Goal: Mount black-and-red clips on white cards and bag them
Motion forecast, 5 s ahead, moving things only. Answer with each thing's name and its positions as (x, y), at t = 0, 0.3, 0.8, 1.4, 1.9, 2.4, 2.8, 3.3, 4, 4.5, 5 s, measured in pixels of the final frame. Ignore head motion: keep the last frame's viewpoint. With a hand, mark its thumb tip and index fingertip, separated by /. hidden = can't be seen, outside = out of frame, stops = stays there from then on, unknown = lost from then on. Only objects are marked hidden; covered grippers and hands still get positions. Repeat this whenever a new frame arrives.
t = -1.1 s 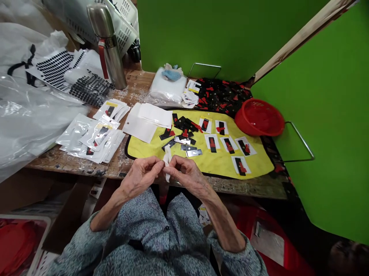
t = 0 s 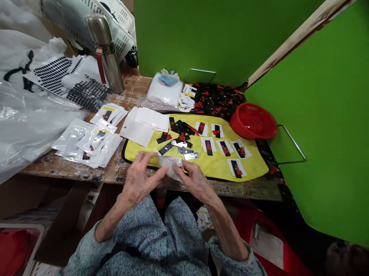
white plastic pouch with hang hole: (171, 166) (167, 173) (165, 176) (165, 174) (159, 173) (161, 171) (161, 172) (165, 179) (164, 177) (159, 178) (159, 173)
white card with black-and-red clip: (208, 146) (208, 146) (208, 146) (208, 146) (208, 146) (210, 146) (182, 174) (182, 181) (172, 178) (167, 178) (166, 171)
left hand: (164, 166)/(160, 157) (161, 170)/(163, 166) (159, 167)/(161, 173) (164, 179)/(163, 170) (160, 178)/(159, 168) (162, 176)/(160, 168) (163, 178)/(161, 167) (167, 186)/(168, 168) (165, 184)/(167, 169) (164, 186)/(163, 170) (162, 182)/(162, 164)
right hand: (171, 167)/(168, 171) (175, 172)/(168, 170) (170, 175)/(163, 172) (180, 164)/(178, 168) (210, 148)/(213, 150) (210, 150)/(213, 150) (182, 175)/(187, 175) (182, 183)/(184, 181) (172, 180)/(170, 176) (167, 183)/(165, 173) (167, 170)/(167, 175)

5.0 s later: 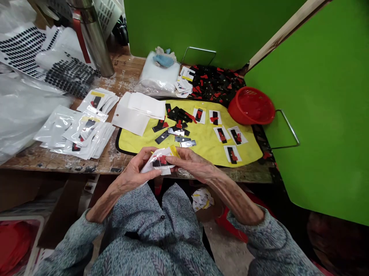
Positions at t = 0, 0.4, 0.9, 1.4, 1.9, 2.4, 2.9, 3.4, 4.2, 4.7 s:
white plastic pouch with hang hole: (156, 163) (162, 161) (160, 162) (158, 160) (154, 165) (146, 187) (151, 187) (152, 186) (152, 173) (144, 172)
white card with black-and-red clip: (163, 160) (169, 159) (163, 162) (162, 158) (156, 163) (144, 188) (146, 189) (146, 188) (150, 179) (143, 178)
left hand: (160, 171)/(158, 153) (162, 157)/(152, 168) (154, 157)/(153, 167) (161, 157)/(149, 165) (158, 158)/(154, 159) (162, 161)/(158, 165) (163, 170)/(157, 175) (164, 167)/(157, 173) (154, 160)/(152, 162) (140, 152)/(136, 160)
right hand: (164, 159)/(164, 164) (166, 158)/(171, 165) (165, 159)/(167, 171) (163, 158)/(170, 166) (157, 161)/(171, 167) (152, 177)/(163, 179) (155, 182)/(159, 181) (154, 178)/(156, 177) (157, 166)/(161, 169) (152, 158)/(158, 166)

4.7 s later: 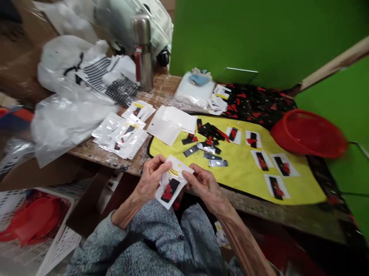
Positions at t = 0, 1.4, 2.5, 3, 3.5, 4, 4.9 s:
white plastic pouch with hang hole: (172, 182) (124, 131) stops
white card with black-and-red clip: (171, 187) (123, 133) stops
white plastic pouch with hang hole: (163, 129) (171, 162) (185, 166) (181, 154) (177, 161) (191, 168) (187, 180)
left hand: (172, 161)/(166, 168) (175, 153)/(173, 147) (183, 168)/(182, 180) (183, 169)/(181, 176) (177, 174)/(174, 181) (180, 163)/(175, 151) (182, 171)/(186, 173)
right hand: (182, 170)/(186, 179) (187, 158)/(192, 155) (182, 170)/(188, 181) (191, 174)/(181, 168) (191, 169)/(184, 168) (202, 173)/(194, 171) (195, 184)/(187, 181)

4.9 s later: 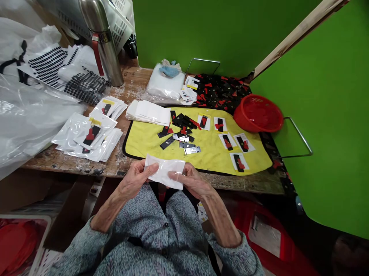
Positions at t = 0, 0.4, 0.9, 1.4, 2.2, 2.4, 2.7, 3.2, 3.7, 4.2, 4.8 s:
white card with black-and-red clip: (239, 162) (239, 162) (239, 162) (244, 164) (187, 179) (184, 181) (176, 175) (174, 175) (172, 176) (169, 174) (163, 177)
left hand: (157, 164)/(163, 165) (168, 185)/(166, 165) (161, 174)/(160, 167) (167, 175)/(164, 157) (168, 181)/(168, 164) (168, 184)/(171, 167) (168, 184)/(170, 165) (169, 184)/(170, 165) (169, 184)/(168, 163) (168, 184)/(168, 163) (172, 187)/(167, 165)
right hand: (169, 174)/(163, 173) (161, 175)/(161, 178) (252, 168)/(245, 165) (243, 164)/(245, 164) (185, 179)/(187, 176) (182, 182)/(181, 177) (172, 177)/(172, 165) (171, 177)/(179, 172) (174, 171)/(185, 175) (173, 173)/(176, 172) (164, 176)/(167, 175)

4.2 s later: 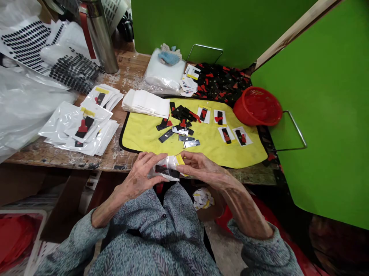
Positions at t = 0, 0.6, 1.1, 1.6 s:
white plastic pouch with hang hole: (165, 168) (164, 170) (159, 182) (157, 185)
white card with black-and-red clip: (170, 168) (163, 171) (158, 183) (153, 190)
left hand: (167, 178)/(167, 156) (171, 180)/(167, 158) (165, 162)/(161, 164) (168, 166)/(161, 172)
right hand: (174, 167)/(176, 165) (163, 169)/(166, 168) (163, 175)/(167, 174) unknown

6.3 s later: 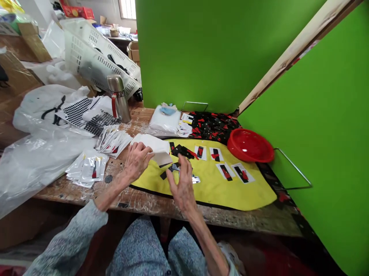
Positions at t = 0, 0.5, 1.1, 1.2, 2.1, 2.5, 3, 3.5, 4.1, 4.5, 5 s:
white plastic pouch with hang hole: (157, 156) (153, 193) (150, 182) (152, 181) (154, 175) (160, 177) (159, 188) (159, 191) (166, 201) (165, 199) (160, 198)
left hand: (152, 154)/(152, 153) (157, 180)/(156, 181) (163, 192)/(157, 198) (161, 189)/(156, 198) (156, 190)/(155, 199) (159, 192)/(156, 203) (158, 183)/(158, 178) (157, 186)/(152, 172) (163, 207)/(164, 185) (158, 201)/(163, 194) (157, 200)/(159, 187)
right hand: (168, 171)/(169, 162) (166, 189)/(166, 181) (161, 193)/(164, 202) (159, 194)/(163, 203) (162, 191)/(159, 196) (167, 187)/(165, 186) (171, 191)/(168, 183) (167, 192)/(162, 191) (166, 197)/(170, 205) (171, 194)/(174, 201) (228, 174)/(229, 174)

